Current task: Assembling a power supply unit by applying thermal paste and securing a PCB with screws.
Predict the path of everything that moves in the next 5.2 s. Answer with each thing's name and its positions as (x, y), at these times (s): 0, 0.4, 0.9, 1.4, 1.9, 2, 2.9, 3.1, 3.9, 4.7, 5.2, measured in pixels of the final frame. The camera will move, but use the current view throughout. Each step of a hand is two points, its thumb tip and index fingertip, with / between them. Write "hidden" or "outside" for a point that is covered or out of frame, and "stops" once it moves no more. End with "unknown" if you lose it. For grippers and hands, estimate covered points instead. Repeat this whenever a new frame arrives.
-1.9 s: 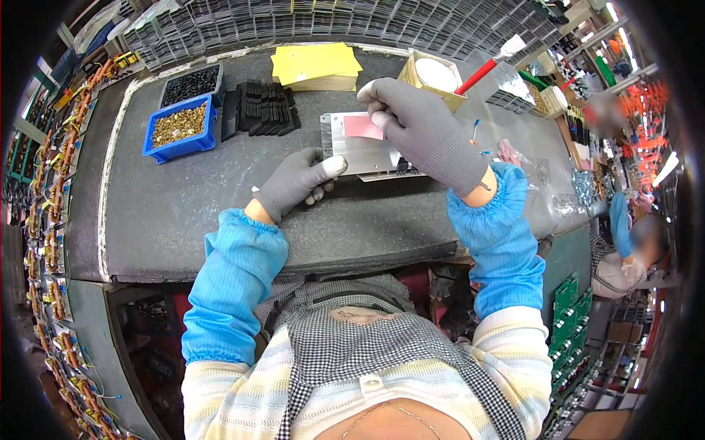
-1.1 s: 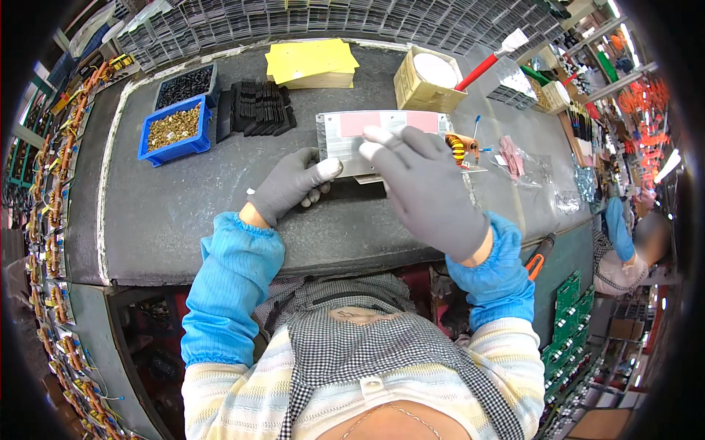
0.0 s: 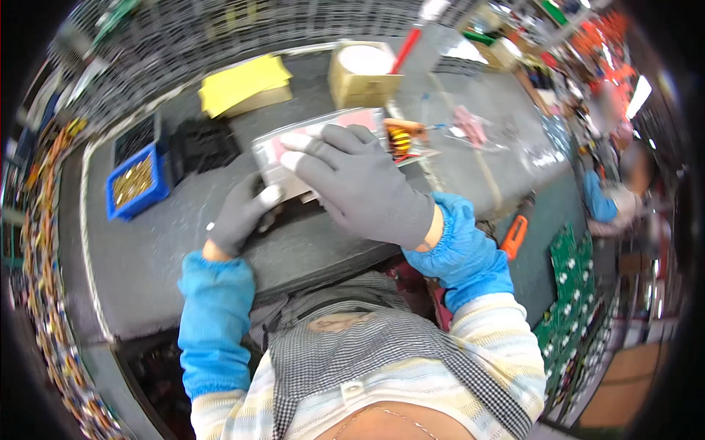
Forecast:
power supply unit with aluminium heatsinks: (319, 154) (341, 178) (330, 179) (331, 182) (353, 214) (352, 214) (351, 214) (350, 212) (335, 216) (338, 213) (345, 213)
pink thermal pad: hidden hidden hidden (487, 109) (374, 185) (374, 195) (390, 195) (390, 194) (371, 197) stops
left hand: (282, 190)/(283, 183) (298, 241)/(278, 169) (291, 240)/(274, 177) (296, 236)/(283, 179) (292, 236)/(269, 178) (292, 236)/(269, 179) (292, 236)/(264, 180) (289, 235)/(265, 180) (272, 236)/(263, 198) (279, 234)/(256, 184) (282, 237)/(256, 187)
right hand: (325, 183)/(307, 160) (496, 136)/(495, 131) (485, 138)/(479, 129) (504, 125)/(504, 108) (410, 177)/(395, 161) (410, 187)/(392, 172) (448, 184)/(417, 170) (441, 196)/(407, 180) (483, 138)/(475, 121) (485, 141)/(478, 125) (493, 122)/(492, 96)

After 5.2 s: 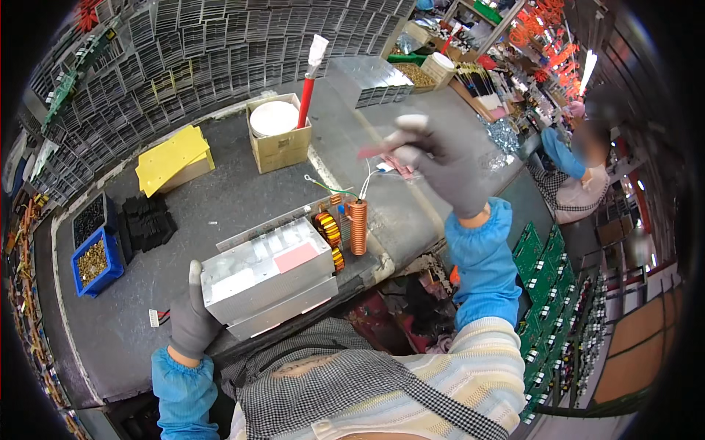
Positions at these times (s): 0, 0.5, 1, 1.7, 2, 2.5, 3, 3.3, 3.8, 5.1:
power supply unit with aluminium heatsinks: (278, 271) (283, 271) (284, 273) (270, 235) (270, 234) (269, 235) (263, 240) (264, 244) (265, 234) (264, 236)
pink thermal pad: (372, 151) (215, 287) (238, 283) hidden hidden hidden hidden hidden hidden hidden
left hand: (225, 300)/(191, 259) (234, 296)/(207, 248) (235, 300)/(207, 250) (243, 298)/(211, 234) stops
right hand: (399, 154)/(393, 126) (248, 268)/(211, 266) (275, 280)/(246, 277) (264, 182)/(227, 163) (222, 188)/(203, 178) (221, 197)/(207, 187) (219, 212)/(204, 193) (246, 186)/(242, 171) (291, 149)/(279, 151) (290, 169)/(271, 173)

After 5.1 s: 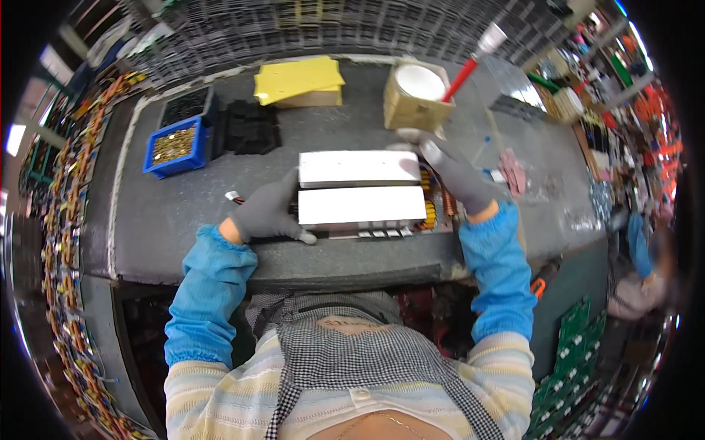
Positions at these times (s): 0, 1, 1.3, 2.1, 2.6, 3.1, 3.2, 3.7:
yellow insulating sheet: (298, 78) (305, 61) (379, 179) (370, 189) (369, 185) stops
left hand: (314, 242)/(311, 168) (280, 97)/(263, 57) (338, 218)/(348, 137) (314, 181)/(303, 142) (311, 175)/(308, 143) (233, 116)/(227, 98) (210, 104)/(205, 92) (197, 95)/(196, 93)
right hand: (424, 139)/(399, 134) (465, 170)/(452, 141) (446, 178)/(439, 151) (421, 175)/(417, 165) (421, 173)/(417, 163) (449, 166)/(441, 150) (451, 166)/(443, 152) (455, 162)/(447, 150)

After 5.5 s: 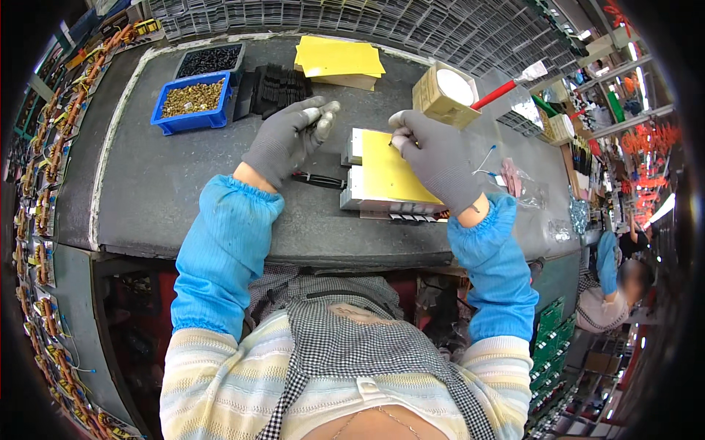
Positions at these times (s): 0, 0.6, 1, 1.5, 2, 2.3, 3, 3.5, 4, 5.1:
left hand: (313, 112)/(325, 101) (328, 106)/(340, 110) (333, 101)/(344, 120) (321, 114)/(336, 116) (303, 107)/(315, 101) (308, 104)/(319, 101) (330, 104)/(341, 120) (342, 111)/(350, 134) (323, 121)/(328, 109) (333, 102)/(345, 126)
right hand: (399, 138)/(395, 125) (396, 140)/(391, 130) (374, 130)/(370, 97) (394, 124)/(390, 100) (436, 143)/(436, 131) (433, 144)/(434, 135) (378, 132)/(372, 104) (368, 128)/(369, 102) (401, 183)/(400, 168) (402, 185)/(400, 169)

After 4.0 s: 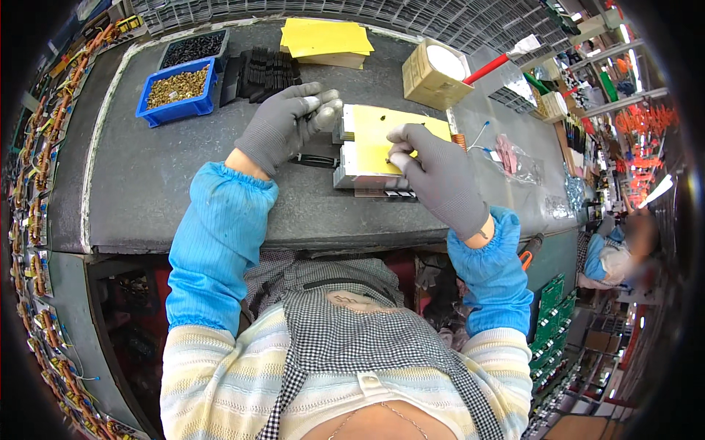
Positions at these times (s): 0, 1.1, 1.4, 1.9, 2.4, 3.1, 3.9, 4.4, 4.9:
small black spacer: hidden hidden hidden (434, 143) (427, 164) stops
green circuit board: hidden hidden hidden hidden hidden hidden hidden (575, 310) (542, 305)
left hand: (310, 100)/(315, 89) (319, 80)/(333, 103) (321, 79)/(338, 108) (221, 18)/(237, 18) (330, 191)/(326, 74) (343, 192)/(328, 86) (342, 191)/(333, 89) (353, 204)/(333, 90) (309, 144)/(268, 48)
right hand: (394, 158)/(392, 142) (395, 159)/(392, 143) (364, 114)/(363, 90) (442, 144)/(444, 125) (436, 163)/(435, 150) (429, 164)/(424, 153) (449, 136)/(441, 113) (564, 239)/(565, 227) (538, 309)/(539, 306)

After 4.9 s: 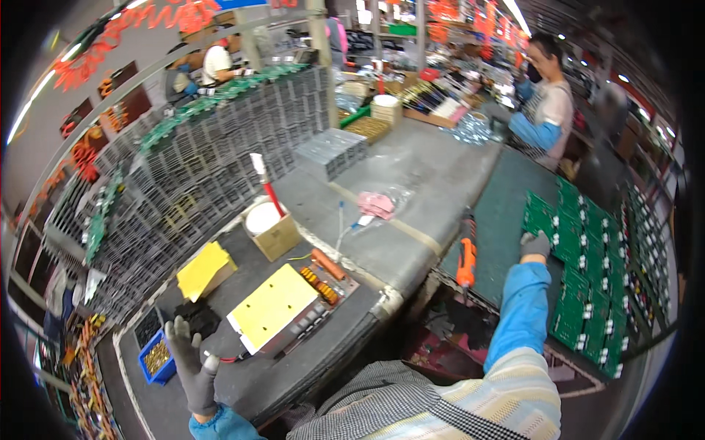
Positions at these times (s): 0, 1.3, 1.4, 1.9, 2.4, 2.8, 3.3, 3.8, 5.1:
green circuit board: (540, 223) (370, 251) (381, 249) (383, 239) (284, 265) (271, 306) (274, 306) (272, 306) (266, 301)
left hand: (212, 359)/(166, 322) (311, 304)/(333, 275) (325, 302)/(344, 279) (332, 305)/(354, 288) (221, 358)/(173, 305) (276, 352)/(228, 289) (278, 343)/(236, 294) (281, 342)/(236, 293) (279, 337)/(232, 290)
right hand: (540, 231)/(537, 229) (410, 302)/(352, 266) (407, 302)/(361, 254) (368, 322)/(345, 271) (334, 273)/(279, 230) (314, 284)/(267, 265) (312, 286)/(269, 268) (325, 298)/(268, 268) (318, 301)/(263, 264)

